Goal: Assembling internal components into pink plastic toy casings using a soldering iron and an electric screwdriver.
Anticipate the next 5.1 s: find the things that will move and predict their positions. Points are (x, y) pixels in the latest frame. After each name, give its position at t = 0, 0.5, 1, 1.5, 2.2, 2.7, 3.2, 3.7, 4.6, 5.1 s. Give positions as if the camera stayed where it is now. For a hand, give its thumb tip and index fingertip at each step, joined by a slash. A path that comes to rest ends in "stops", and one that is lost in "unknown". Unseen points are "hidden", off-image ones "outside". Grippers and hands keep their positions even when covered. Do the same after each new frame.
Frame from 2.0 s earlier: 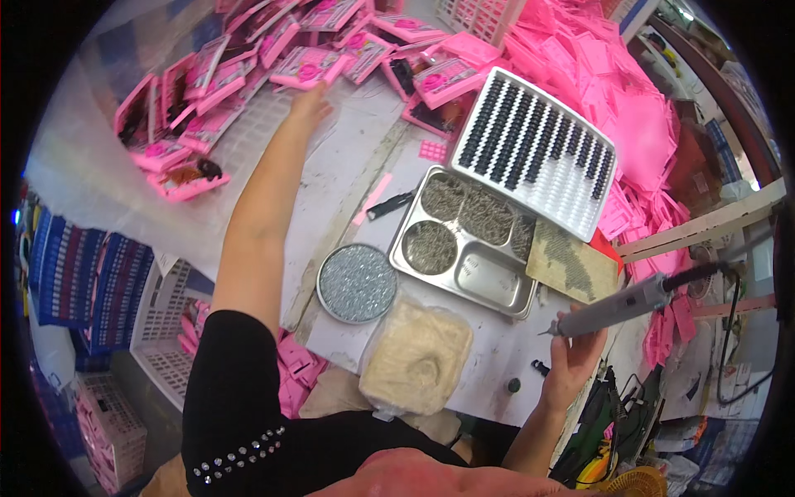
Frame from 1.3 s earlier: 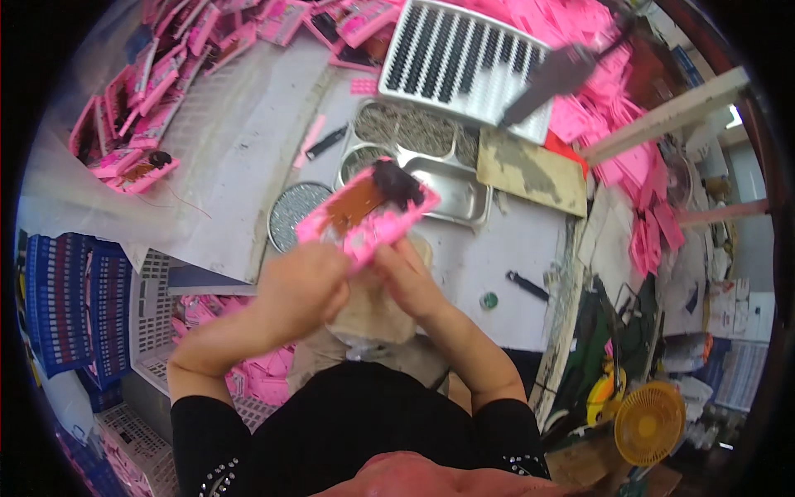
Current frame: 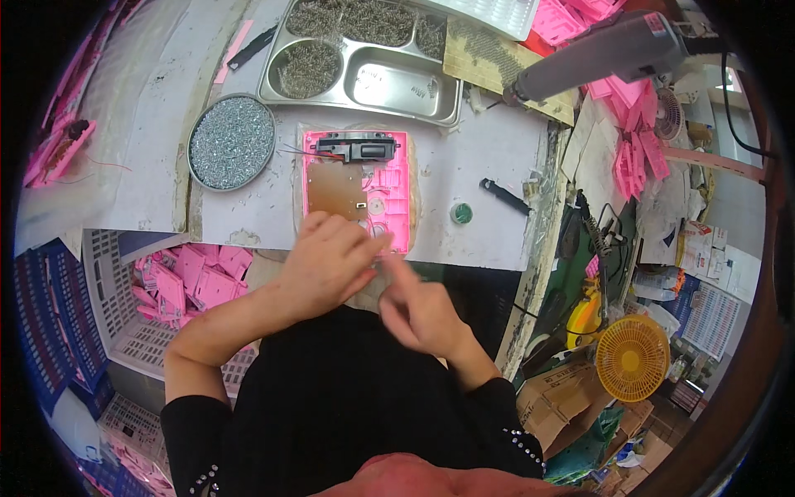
small black round wheel: hidden hidden hidden hidden (466, 142) (374, 232) (375, 232) (382, 231) stops
white plastic slider: hidden hidden hidden hidden hidden hidden hidden hidden (464, 204) (393, 251)
small metal spring: hidden hidden hidden hidden hidden hidden hidden hidden (392, 105) (350, 244)
left hand: (365, 272)/(381, 244) (300, 254)/(294, 253) (312, 285)/(309, 270) (319, 269)/(317, 260) (314, 266)/(340, 243) (313, 264)/(339, 235) (311, 267)/(335, 237) (307, 268)/(328, 235) (368, 123)/(389, 98) (352, 248)/(348, 236)
right hand: (378, 310)/(383, 246) (346, 270)/(343, 237) (325, 266)/(328, 248) (466, 26)/(467, 22) (479, 152)/(486, 142) (381, 243)/(386, 232) (381, 249)/(378, 234) (490, 140)/(496, 124) (468, 222)/(474, 198) (407, 267)/(403, 247)

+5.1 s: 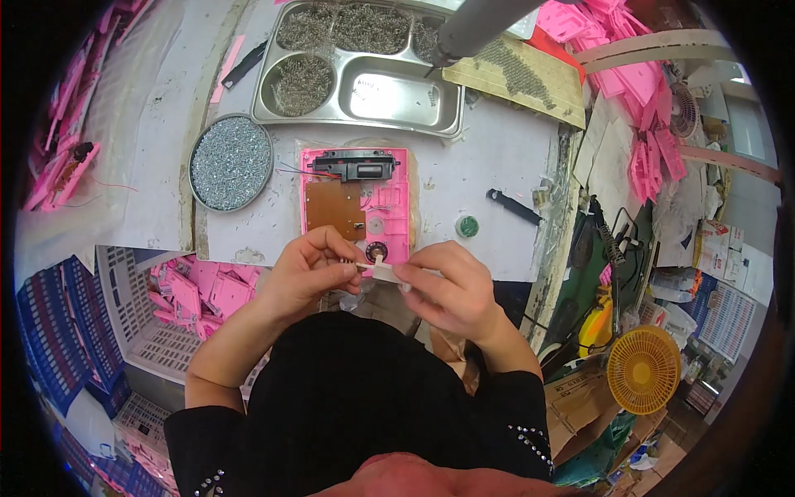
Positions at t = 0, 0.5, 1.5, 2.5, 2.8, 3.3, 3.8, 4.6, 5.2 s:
white plastic slider: (389, 273) (432, 274) (440, 246) (381, 227) (381, 230) stops
small brass-colored motor: (540, 198) (540, 198) (540, 198) (540, 198) (540, 198) (507, 180) (470, 239) (503, 245) (470, 228)
left hand: (351, 267)/(347, 255) (386, 217)/(380, 210) (364, 228)/(373, 215) (347, 254)/(360, 242) (339, 255)/(353, 244) (360, 248)/(367, 226) (440, 257)/(457, 250) (500, 87)/(490, 81) (378, 256)/(385, 246)
right hand: (407, 286)/(400, 269) (437, 287)/(440, 265) (444, 260)/(448, 237) (397, 237)/(389, 221) (402, 251)/(395, 234) (507, 193)/(514, 184) (465, 256)/(462, 222) (493, 259)/(502, 225) (468, 236)/(469, 210)

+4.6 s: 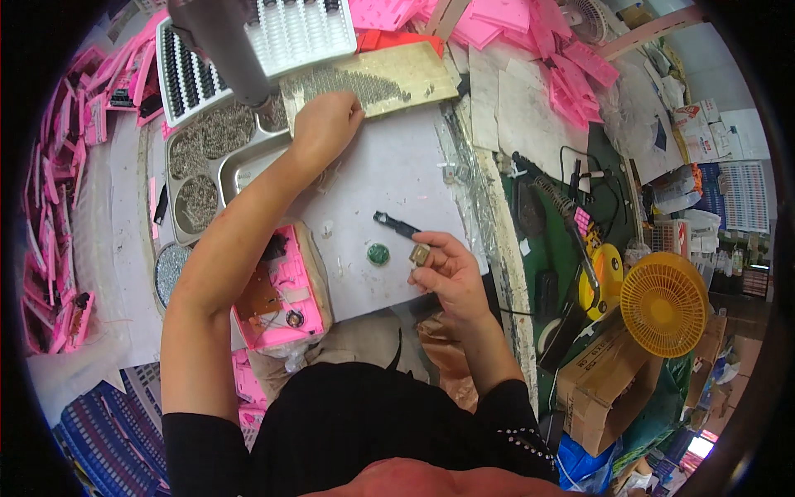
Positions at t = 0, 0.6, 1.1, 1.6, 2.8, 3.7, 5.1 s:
small brass-colored motor: (420, 255) (391, 251) (345, 300) (328, 309) (310, 323) (304, 265) (277, 274)
left hand: (360, 108)/(349, 108) (295, 315)/(294, 305) (318, 325)/(305, 299) (318, 327)/(300, 301) (297, 330)/(283, 325) (254, 288)/(246, 281) (244, 287)/(228, 277)
right hand: (413, 274)/(412, 236) (393, 259)/(382, 236) (346, 315)/(334, 278) (332, 324)/(317, 289) (315, 333)/(299, 319) (308, 273)/(302, 257) (277, 268)/(269, 265)

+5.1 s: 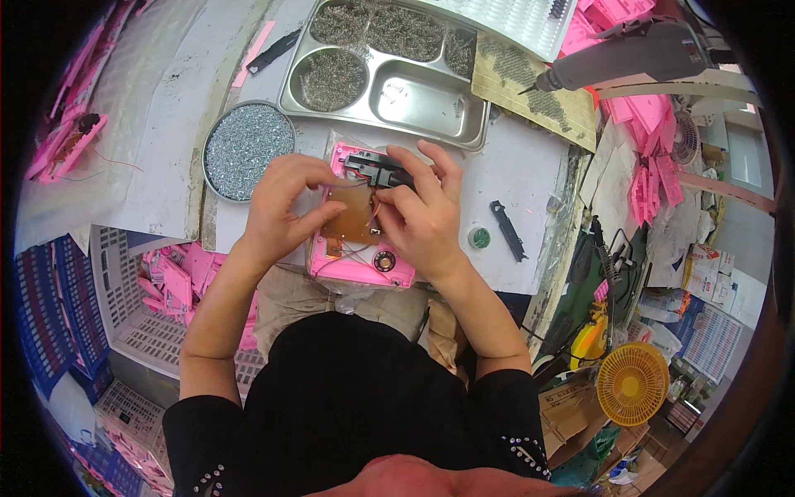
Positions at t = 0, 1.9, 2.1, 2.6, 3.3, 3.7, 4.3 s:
small brass-colored motor: (379, 205) (403, 209) stops
black soldering iron: (609, 263) (609, 263) (609, 263) (609, 263) (609, 263) (499, 288) (503, 276)
left hand: (338, 201)/(331, 181) (332, 202)/(353, 174) (397, 219)/(410, 202) (390, 212)/(392, 202) (390, 217)/(392, 209) (395, 223)/(401, 214) (392, 222)/(400, 210)
right hand: (385, 200)/(386, 194) (411, 215)/(419, 208) (409, 221)/(415, 212) (547, 265)/(559, 257) (616, 350)/(619, 345) (448, 290)/(465, 273) (443, 279)/(464, 263)

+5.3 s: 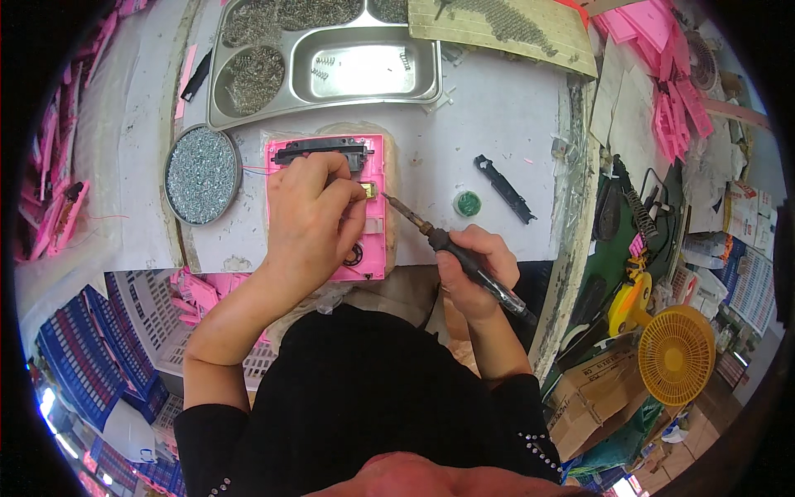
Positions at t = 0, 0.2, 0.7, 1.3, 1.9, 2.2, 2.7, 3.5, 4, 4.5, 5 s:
black soldering iron: (466, 262) (471, 258) (463, 251) (456, 252) (458, 260) (469, 260) (415, 240) (345, 181) (375, 206) (343, 253) (338, 253)
left hand: (356, 206)/(356, 194) (357, 204)/(355, 194) (361, 196)/(356, 187) (362, 194)/(356, 188) (364, 194)/(356, 188) (306, 198)/(287, 154) (304, 182)/(299, 176) (331, 190)/(322, 180) (323, 191)/(312, 190) stops
right hand: (434, 254)/(451, 235) (440, 252)/(458, 234) (425, 246)/(445, 228) (420, 246)/(441, 229) (423, 248)/(443, 232) (439, 245)/(462, 229) (416, 226)/(438, 200) (344, 183)/(348, 136) (385, 205)/(396, 169) (388, 246)/(397, 222) (386, 243)/(390, 220)

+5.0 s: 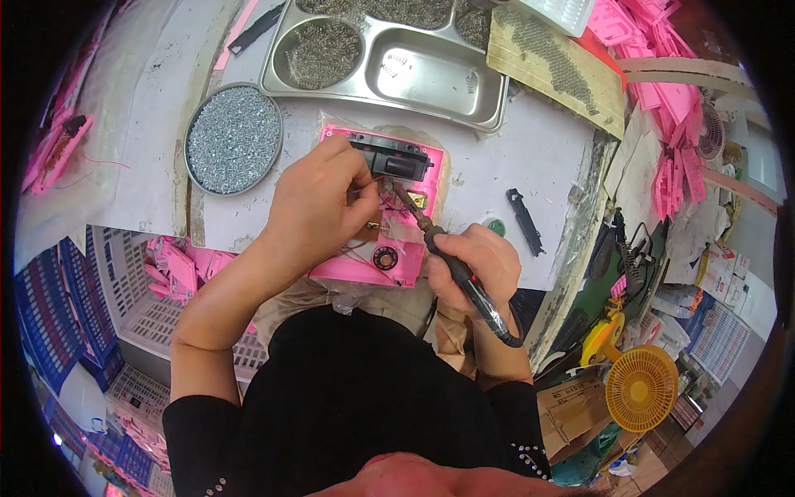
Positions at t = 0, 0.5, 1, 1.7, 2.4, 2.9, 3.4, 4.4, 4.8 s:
black soldering iron: (458, 268) (460, 269) (466, 270) (453, 261) (455, 261) (465, 269) (469, 273) (440, 225) (436, 240)
left hand: (366, 188)/(355, 184) (366, 184)/(355, 183) (367, 186)/(357, 183) (368, 184)/(360, 182) (369, 180)/(360, 180) (370, 181)/(361, 181) (370, 183)/(361, 180) (387, 224)/(385, 214) (390, 229)/(389, 219)
right hand: (430, 255)/(442, 234) (433, 254)/(440, 237) (440, 255)/(448, 238) (429, 247)/(435, 230) (430, 242)/(435, 230) (439, 255)/(448, 237) (443, 257)/(453, 241) (413, 223)/(432, 186) (414, 236)/(432, 209)

